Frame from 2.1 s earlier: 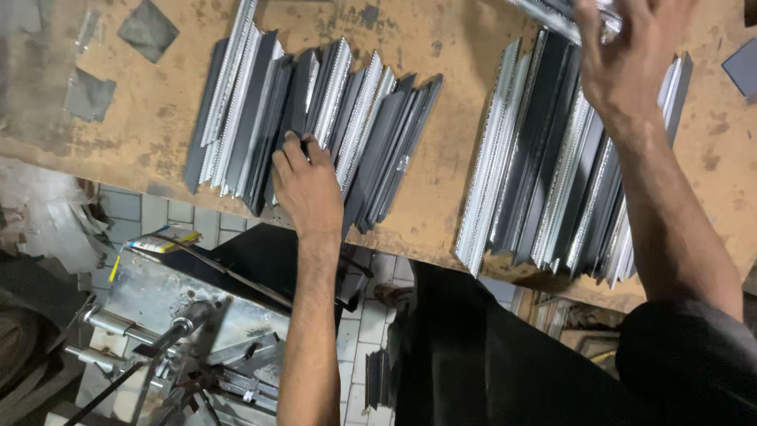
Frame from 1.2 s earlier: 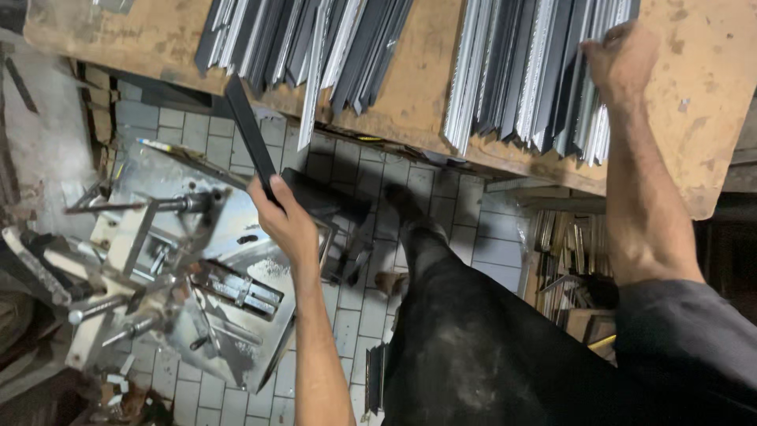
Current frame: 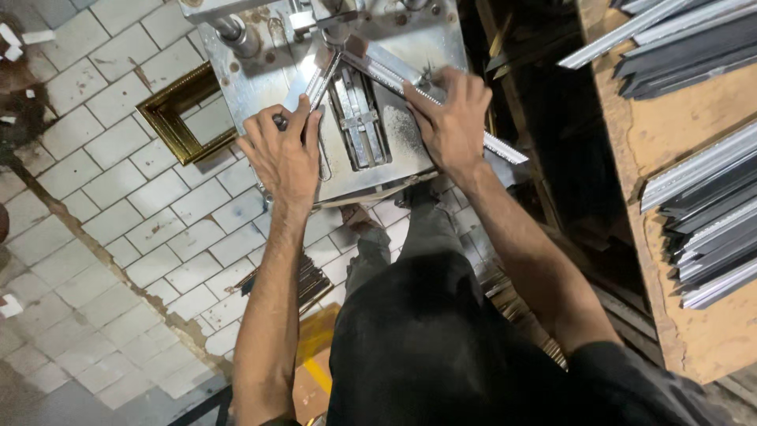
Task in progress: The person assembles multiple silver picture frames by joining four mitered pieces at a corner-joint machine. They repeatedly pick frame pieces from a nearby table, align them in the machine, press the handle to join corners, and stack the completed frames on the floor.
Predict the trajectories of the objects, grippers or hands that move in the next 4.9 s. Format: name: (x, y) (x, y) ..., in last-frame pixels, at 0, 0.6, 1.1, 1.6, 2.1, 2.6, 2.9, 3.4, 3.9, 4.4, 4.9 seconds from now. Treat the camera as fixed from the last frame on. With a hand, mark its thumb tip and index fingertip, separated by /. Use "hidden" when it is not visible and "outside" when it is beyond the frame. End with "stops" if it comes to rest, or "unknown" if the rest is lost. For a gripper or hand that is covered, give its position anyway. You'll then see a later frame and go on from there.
short silver frame piece: (317, 89) (321, 87) (321, 91) (310, 89) (444, 79) outside stops
long silver frame piece: (435, 106) (435, 108) (442, 114) (438, 113) (538, 144) outside stops
short silver frame piece: hidden hidden hidden hidden (612, 44) (638, 20) (562, 57) (315, 121) (319, 82) stops
long silver frame piece: hidden hidden hidden hidden hidden hidden (696, 226) (583, 177) (444, 116) (436, 113) (434, 103)
left hand: (319, 116)/(304, 99) (316, 118)/(306, 100) (317, 119)/(309, 103) (313, 116)/(303, 100) (379, 193)/(367, 174) (558, 64)/(565, 24) (508, 96)/(497, 75) (301, 176)/(295, 148) (317, 113)/(303, 94) (319, 122)/(307, 105) (318, 108)/(306, 91)
right hand: (418, 115)/(408, 91) (402, 100)/(394, 77) (395, 104)/(394, 89) (386, 100)/(385, 77) (552, 198)/(561, 170) (719, 192)/outside (705, 211)/(708, 217) (658, 199)/(666, 189) (416, 114)/(414, 97) (395, 99)/(391, 83) (390, 88)/(396, 77)

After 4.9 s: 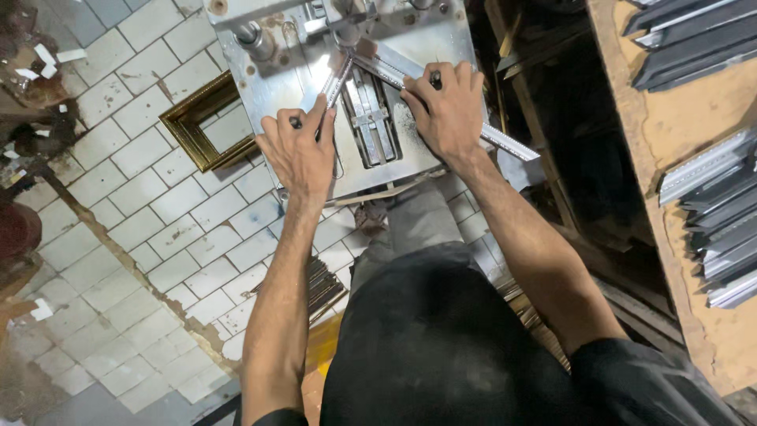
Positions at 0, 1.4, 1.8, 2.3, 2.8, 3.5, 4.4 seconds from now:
short silver frame piece: outside outside outside (753, 84) (422, 104) (409, 93) (412, 92)
long silver frame piece: outside outside outside (583, 189) (442, 248) (430, 219) (431, 217)
short silver frame piece: (334, 91) hidden hidden (391, 263) (304, 314) (318, 264) (316, 274)
long silver frame piece: (447, 106) (412, 179) (533, 181) (548, 306) (306, 156) stops
left hand: (333, 115)/(322, 99) (348, 194)/(357, 169) (455, 164)/(458, 138) (466, 240)/(435, 236) (281, 213)/(267, 191) (333, 129)/(321, 106) (337, 121)/(295, 96)
right hand: (404, 93)/(409, 82) (659, 127)/(731, 100) (752, 135)/(722, 143) (678, 130)/(681, 122) (461, 148)/(457, 121) (416, 112)/(404, 89) (407, 104)/(405, 90)

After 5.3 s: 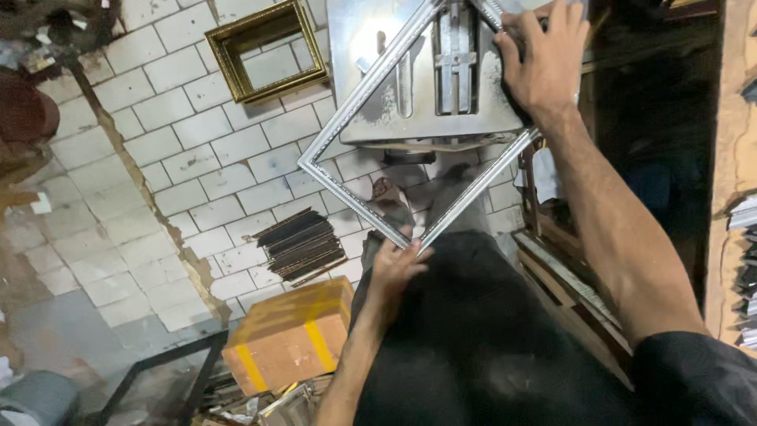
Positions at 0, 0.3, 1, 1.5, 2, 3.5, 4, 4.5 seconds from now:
short silver frame piece: (503, 26) (506, 98) (333, 243) (363, 223) (353, 218) (379, 242) hidden hidden
long silver frame piece: (487, 178) (427, 217) (360, 134) (383, 84) (378, 81) (445, 117) hidden hidden
short silver frame piece: (357, 207) (306, 184) (502, 109) (507, 41) (495, 45) (539, 135) hidden hidden
long silver frame piece: (373, 80) (380, 73) (467, 231) (484, 201) (477, 195) (463, 239) hidden hidden
left hand: (410, 240)/(391, 229) (343, 251)/(344, 249) (467, 35)/(453, 31) (399, 83)/(395, 60) (410, 63)/(401, 44) (366, 144)/(338, 138) outside outside
right hand: (507, 42)/(511, 22) (458, 84)/(446, 42) (464, 230)/(469, 237) (504, 73)/(507, 49) (495, 64)/(497, 45) (491, 242)/(477, 213) unknown

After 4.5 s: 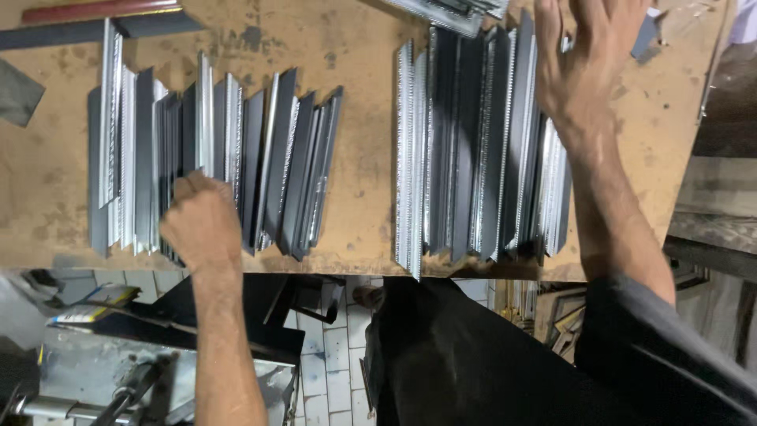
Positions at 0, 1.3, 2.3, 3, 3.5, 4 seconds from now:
short silver frame piece: (205, 118) (187, 397) (187, 388) (190, 399) outside hidden
long silver frame piece: hidden (252, 370) (229, 360) (234, 361) (320, 357) (401, 133)
left hand: (204, 180)/(194, 186) (197, 422)/(180, 425) (199, 420)/(184, 423) (193, 425)/outside outside (275, 252)/(260, 234)
right hand: (561, 35)/(572, 21) (250, 363)/(229, 366) (207, 370)/(200, 366) (207, 368)/(201, 362) (373, 326)/(343, 326) (446, 131)/(466, 91)

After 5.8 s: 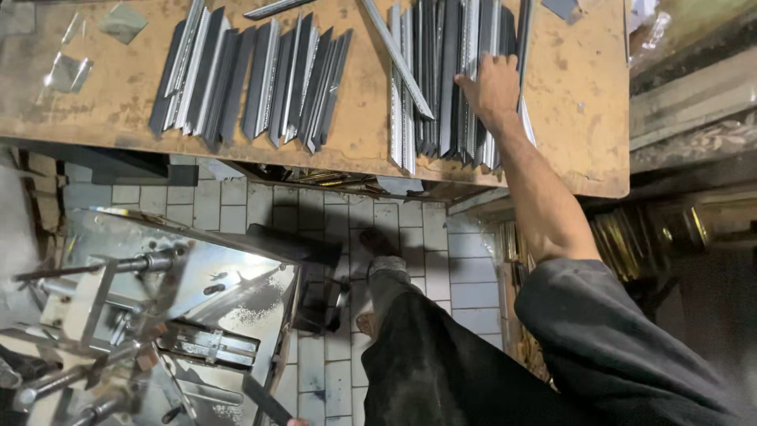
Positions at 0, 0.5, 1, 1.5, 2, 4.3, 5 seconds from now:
short silver frame piece: (284, 6) hidden hidden hidden hidden hidden (207, 302)
long silver frame piece: (396, 57) (396, 57) (396, 57) hidden hidden hidden (330, 336)
short silver frame piece: hidden (229, 372) (178, 361) (187, 354) (180, 346) outside outside
long silver frame piece: hidden (441, 49) (270, 281) (254, 275) (247, 270) (212, 418) (210, 400)
right hand: (451, 73)/(482, 47) (449, 86)/(456, 53) (273, 289)/(246, 292) (242, 287)/(218, 293) (220, 293)/(205, 290) unknown

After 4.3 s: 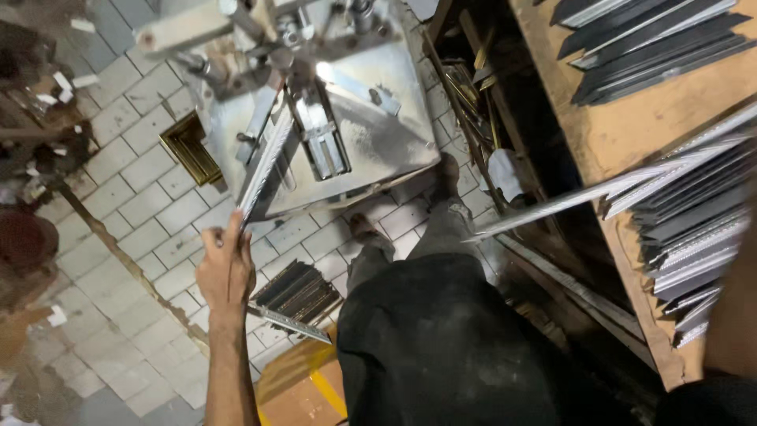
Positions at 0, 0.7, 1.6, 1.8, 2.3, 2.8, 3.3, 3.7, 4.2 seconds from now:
short silver frame piece: hidden (371, 109) (360, 104) (365, 99) (364, 102) (354, 97) (372, 160) (307, 290) (283, 298)
long silver frame piece: hidden (400, 238) (392, 228) (392, 222) (394, 229) (387, 223) (362, 260) (250, 227) (272, 189)
short silver frame piece: (284, 321) (281, 283) (281, 280) (283, 279) (281, 280) (278, 277) (239, 265) (322, 159) (368, 129)
long silver frame piece: (258, 178) (271, 166) (269, 163) (267, 160) (265, 167) (259, 165) (266, 168) (394, 220) (390, 250)
left hand: (248, 235)/(235, 212) (267, 203)/(260, 178) (295, 134)/(277, 116) (294, 127)/(265, 104) (296, 133)/(287, 125) (287, 216)/(238, 233) (298, 304)/(301, 297) (225, 194)/(225, 184) (322, 104)/(309, 105)

